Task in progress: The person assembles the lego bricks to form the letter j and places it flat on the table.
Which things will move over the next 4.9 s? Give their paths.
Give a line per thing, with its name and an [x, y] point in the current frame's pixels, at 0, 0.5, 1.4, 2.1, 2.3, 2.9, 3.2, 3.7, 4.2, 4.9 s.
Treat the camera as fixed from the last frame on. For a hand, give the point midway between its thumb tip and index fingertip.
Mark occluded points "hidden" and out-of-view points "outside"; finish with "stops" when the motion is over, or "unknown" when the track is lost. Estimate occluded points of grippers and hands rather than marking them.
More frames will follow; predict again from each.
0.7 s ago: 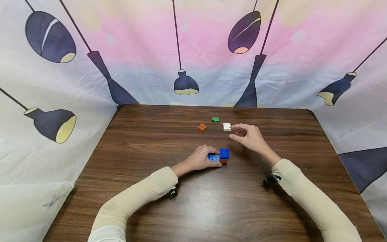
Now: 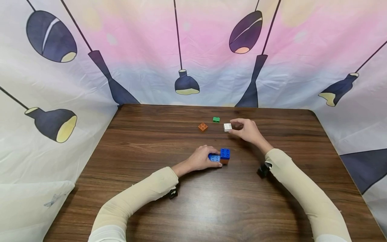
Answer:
white lego brick: [227, 127] [227, 127] [228, 127] [230, 127] [231, 128] [229, 133] [228, 136] [226, 142] [226, 147] [226, 151]
right hand: [225, 126] [223, 125] [223, 127] [225, 127] [225, 128] [224, 133] [223, 136] [220, 143] [220, 148] [220, 152]

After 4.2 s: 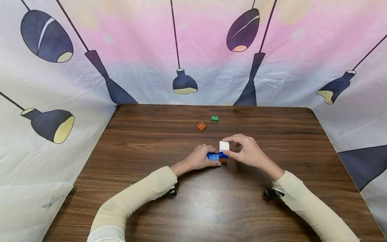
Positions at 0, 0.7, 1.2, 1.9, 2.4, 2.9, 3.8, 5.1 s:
right hand: [219, 147] [219, 151] [218, 151] [219, 152] [218, 152] [218, 152] [218, 135] [199, 123]

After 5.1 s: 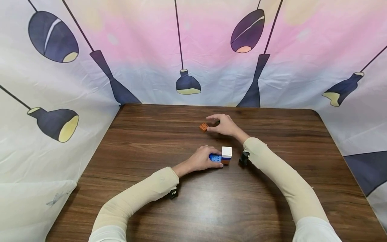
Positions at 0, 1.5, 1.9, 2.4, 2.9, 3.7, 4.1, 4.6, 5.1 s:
orange lego brick: [204, 127] [204, 127] [206, 125] [212, 125] [219, 128] [224, 136] [226, 140] [228, 146] [228, 148]
right hand: [202, 123] [199, 126] [201, 125] [208, 125] [214, 129] [219, 137] [221, 142] [222, 147] [223, 149]

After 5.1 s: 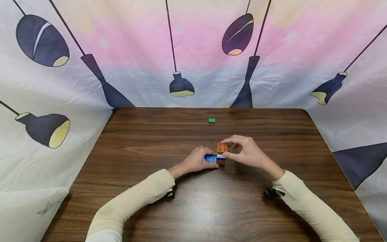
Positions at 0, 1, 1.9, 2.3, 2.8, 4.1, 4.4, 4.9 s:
left hand: [213, 161] [213, 161] [213, 161] [213, 161] [213, 161] [198, 160] [198, 159] [198, 156]

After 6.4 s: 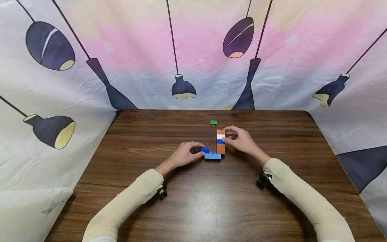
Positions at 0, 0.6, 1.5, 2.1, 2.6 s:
right hand: [218, 135] [218, 135] [219, 133] [215, 122] [211, 121]

